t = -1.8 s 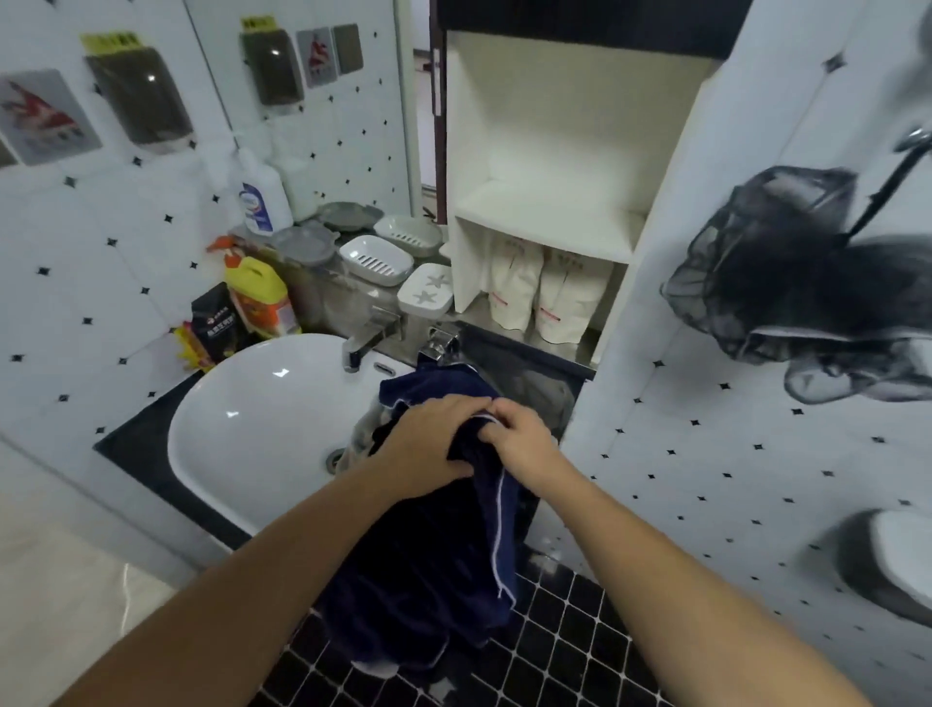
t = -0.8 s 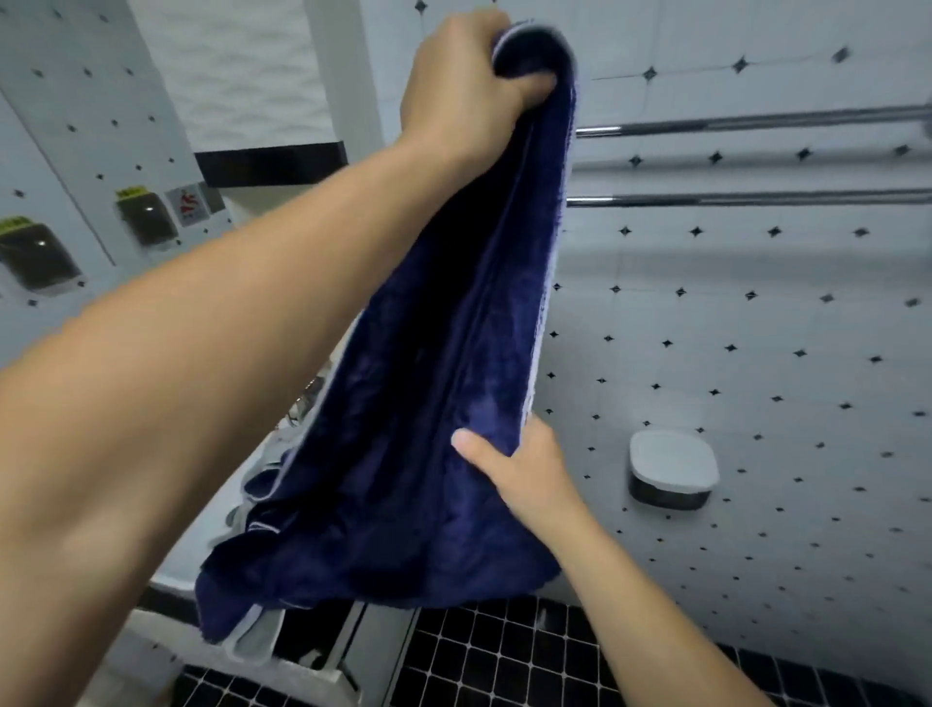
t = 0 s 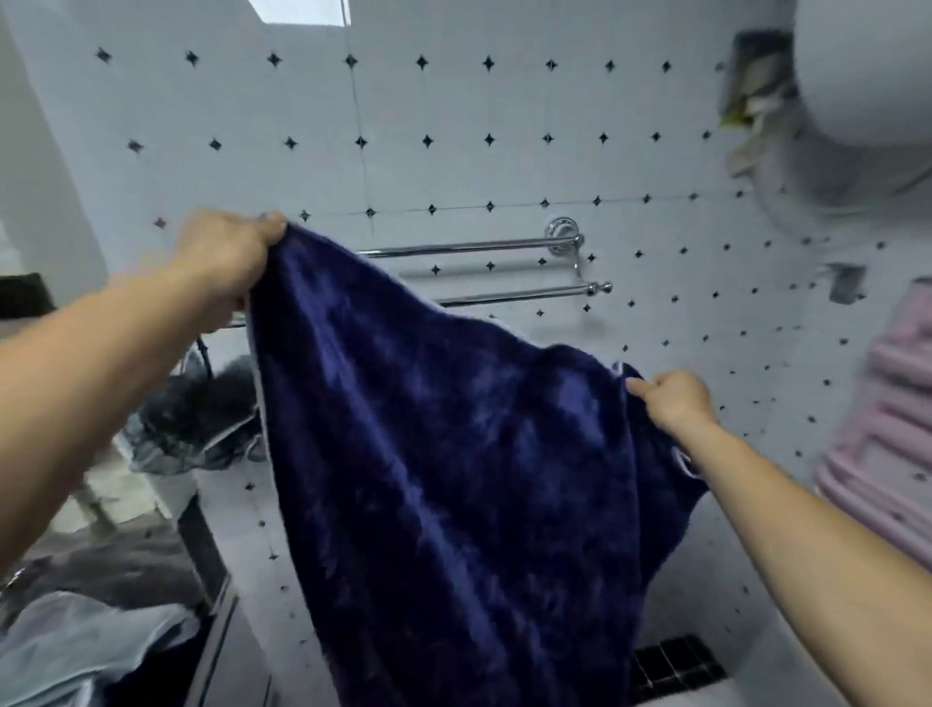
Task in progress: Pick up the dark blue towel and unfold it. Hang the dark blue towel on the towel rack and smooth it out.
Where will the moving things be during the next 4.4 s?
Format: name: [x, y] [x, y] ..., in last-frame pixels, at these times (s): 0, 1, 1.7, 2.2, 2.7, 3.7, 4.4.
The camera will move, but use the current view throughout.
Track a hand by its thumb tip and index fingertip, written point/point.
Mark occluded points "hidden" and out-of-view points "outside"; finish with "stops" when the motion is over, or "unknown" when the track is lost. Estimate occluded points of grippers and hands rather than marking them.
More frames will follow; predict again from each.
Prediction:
dark blue towel: [459, 496] [437, 499] [334, 513] [377, 534] [392, 582] [388, 560] [427, 529]
left hand: [287, 214]/[281, 248] [396, 389]/[405, 392] [283, 348]/[291, 357] [251, 385]/[251, 401] [272, 417]/[267, 422] [269, 413]/[258, 421] [311, 389]/[300, 401]
right hand: [629, 383]/[651, 403] [417, 382]/[458, 335] [468, 539]/[489, 527] [508, 420]/[525, 396] [480, 512]/[484, 500] [521, 411]/[521, 405] [523, 437]/[539, 435]

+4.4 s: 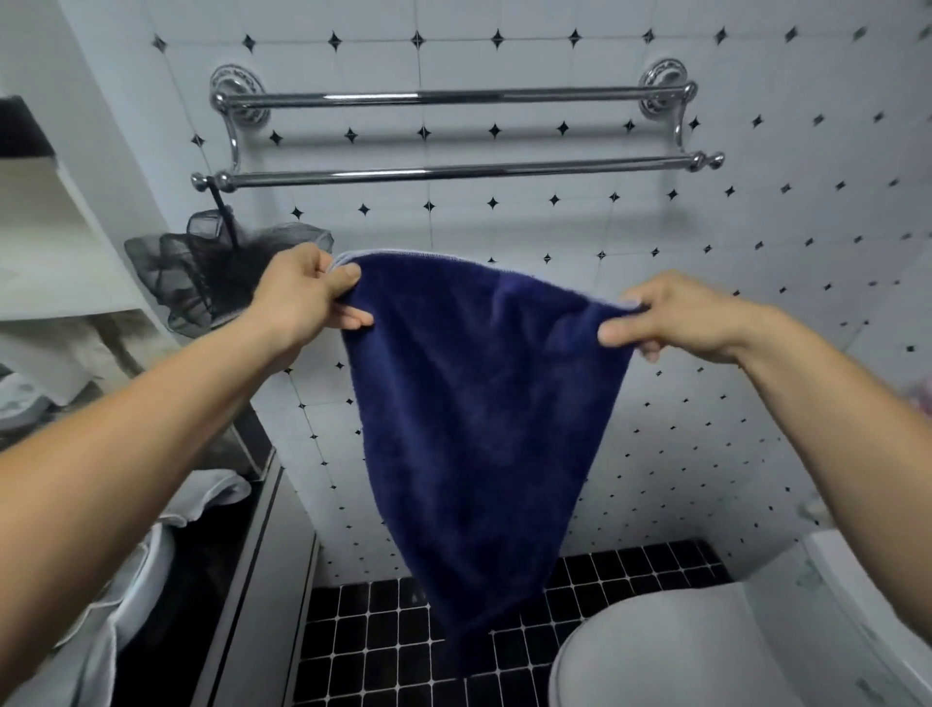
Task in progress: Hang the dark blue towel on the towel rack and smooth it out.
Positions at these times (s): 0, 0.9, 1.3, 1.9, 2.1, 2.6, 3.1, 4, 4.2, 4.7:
dark blue towel: [478, 430] [488, 311] [488, 237] [491, 157] [492, 154] [494, 165] [493, 164] [491, 242] [490, 258] [491, 274]
left hand: [348, 265]/[336, 277] [367, 223]/[367, 230] [372, 141]/[368, 138] [362, 107]/[360, 76] [371, 77]/[359, 80] [370, 96]/[356, 104] [380, 87]/[390, 135] [399, 252]/[401, 278] [406, 305]/[404, 329] [419, 379]/[417, 382]
right hand: [596, 338]/[618, 337] [599, 234]/[601, 231] [596, 144]/[604, 144] [626, 87]/[608, 61] [643, 49]/[624, 83] [627, 73]/[613, 126] [620, 92]/[604, 138] [597, 244]/[593, 274] [590, 298]/[591, 323] [575, 365]/[576, 379]

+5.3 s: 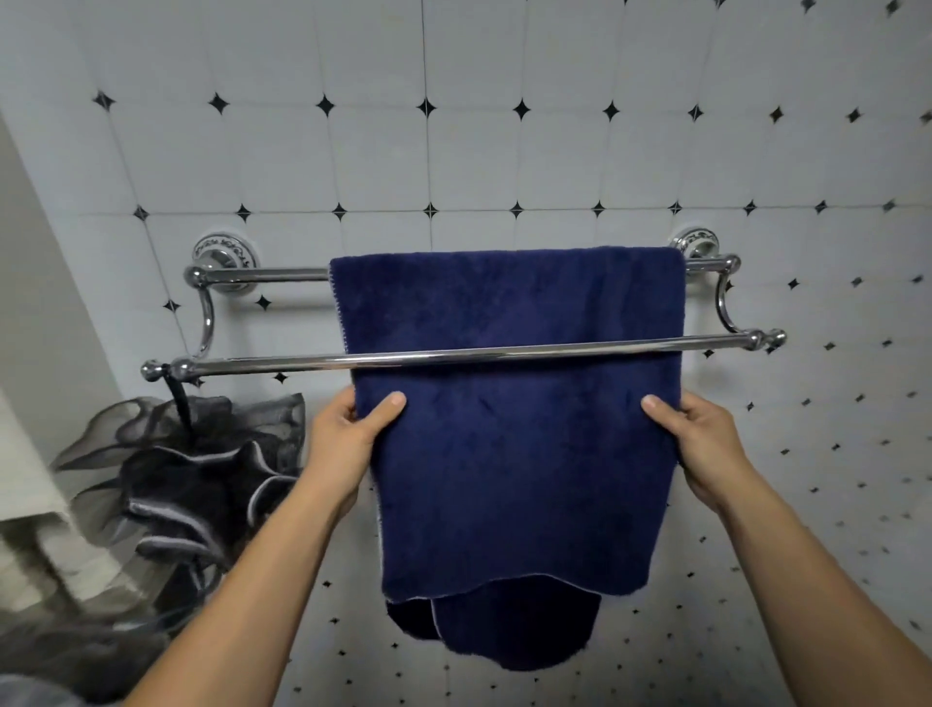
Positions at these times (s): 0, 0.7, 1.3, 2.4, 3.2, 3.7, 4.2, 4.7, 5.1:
dark blue towel: [513, 445] [506, 453] [508, 429] [508, 429] [518, 413] [518, 406] [517, 423] [516, 440] [532, 428]
left hand: [397, 397]/[396, 388] [390, 509]/[386, 500] [347, 290]/[341, 303] [364, 278]/[372, 275] [346, 290]/[357, 278] [343, 278]/[343, 267] [347, 262]/[339, 278] [356, 284]/[332, 281] [369, 324]/[341, 322]
right hand: [643, 399]/[637, 391] [639, 502]/[629, 494] [660, 275]/[689, 294] [657, 252]/[649, 257] [671, 250]/[661, 260] [708, 243]/[687, 248] [677, 271]/[682, 285] [645, 282]/[665, 278] [670, 267]/[695, 251]

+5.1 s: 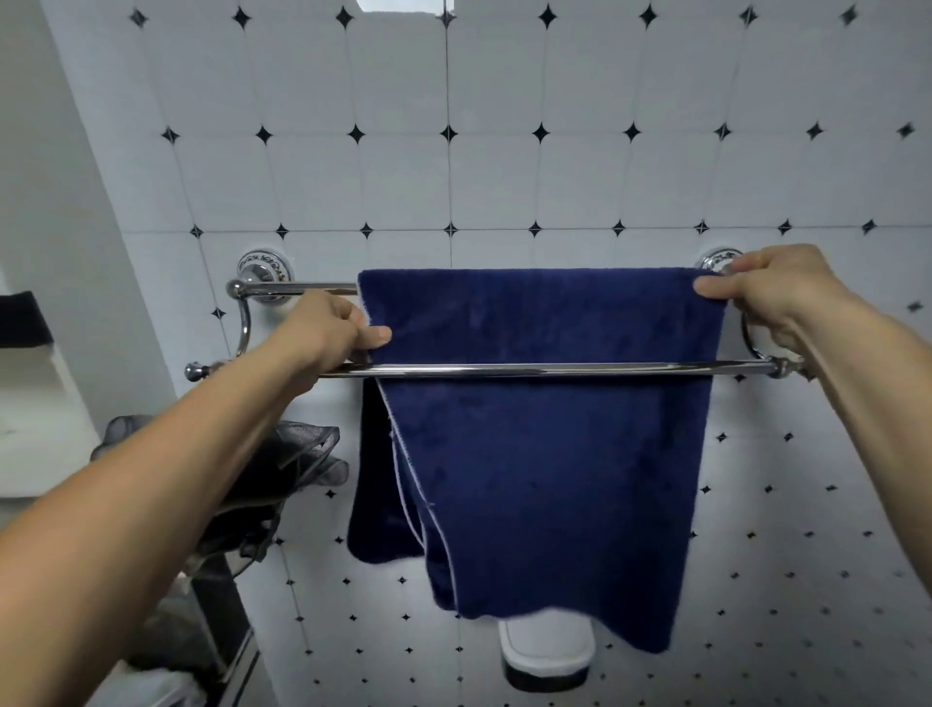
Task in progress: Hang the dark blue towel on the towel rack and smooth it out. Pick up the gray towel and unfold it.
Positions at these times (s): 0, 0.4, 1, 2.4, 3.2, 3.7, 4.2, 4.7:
dark blue towel: [536, 445] [510, 452] [520, 436] [525, 442] [521, 438] [550, 433] stops
gray towel: [153, 690] [153, 690] [153, 690] [153, 690] [153, 690] [153, 690] [153, 690] outside
left hand: [385, 336]/[357, 334] [366, 275]/[348, 282] [372, 283]/[357, 295] [402, 304]/[363, 271] [395, 314]/[362, 271] [335, 325]/[295, 278] [97, 556]/[81, 501] outside
right hand: [688, 289]/[717, 272] [662, 316]/[703, 308] [676, 303]/[717, 287] [699, 275]/[692, 254] [688, 311]/[716, 295] [550, 344]/[567, 345] [219, 524]/[235, 510] outside

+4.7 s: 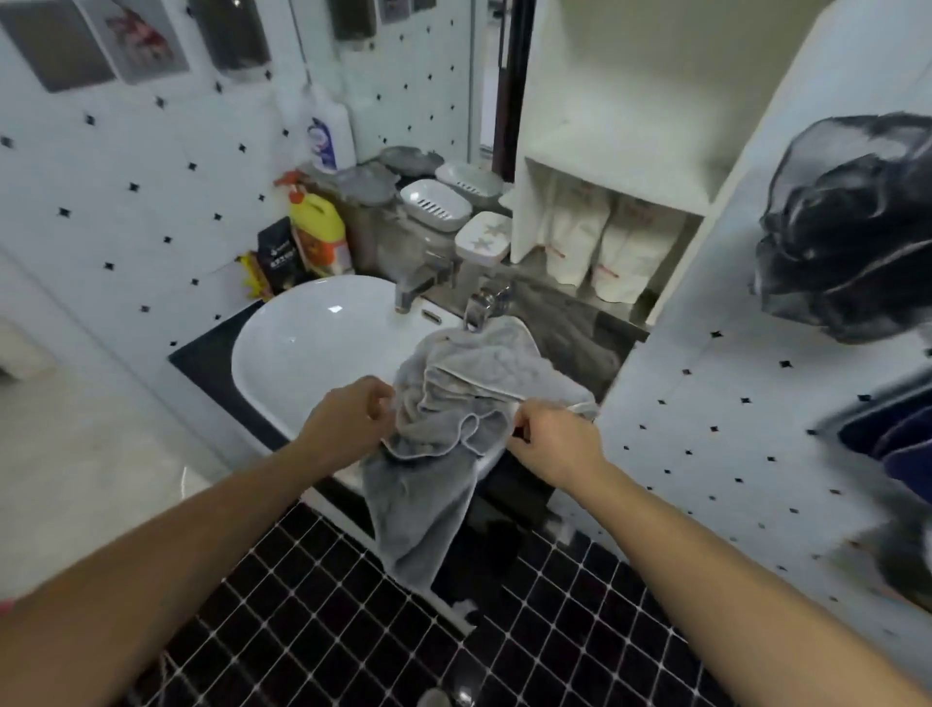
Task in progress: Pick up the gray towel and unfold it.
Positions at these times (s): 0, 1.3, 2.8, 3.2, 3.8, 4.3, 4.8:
gray towel: [451, 430] outside hidden hidden outside hidden hidden
left hand: [392, 416]/[392, 397] outside unknown
right hand: [506, 433]/[518, 429] outside outside unknown

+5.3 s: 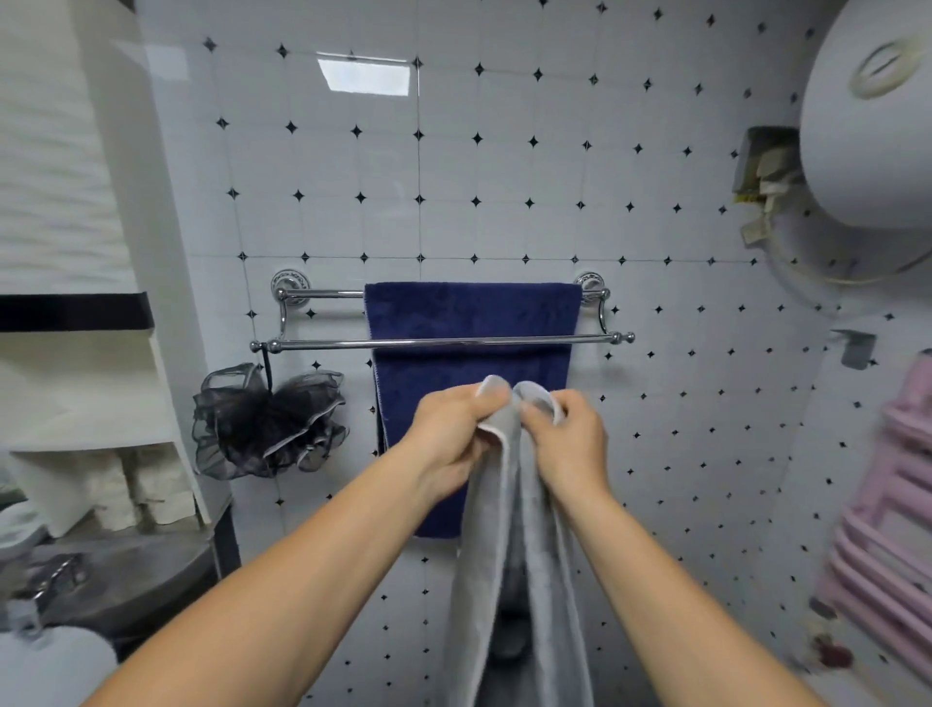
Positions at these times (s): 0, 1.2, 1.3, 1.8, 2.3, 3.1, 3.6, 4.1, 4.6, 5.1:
gray towel: [517, 561] [481, 592] [485, 584] [480, 576] [434, 560] [446, 594] [419, 613] [416, 631] [424, 609] [433, 575]
left hand: [508, 400]/[513, 406] [463, 461]/[471, 429] [458, 450]/[476, 429] [394, 395]/[411, 388] [328, 398]/[342, 397] [292, 418]/[306, 414] [309, 467]/[316, 462] [302, 467]/[310, 467] [302, 476]/[307, 476] [329, 439]/[330, 444]
right hand: [526, 406]/[536, 417] [462, 443]/[457, 406] [468, 452]/[457, 405] [525, 533]/[525, 507] [600, 499]/[593, 494] [533, 487]/[526, 491] [573, 451]/[570, 451] [551, 463]/[549, 468] [570, 463]/[569, 464] [578, 443]/[568, 435]

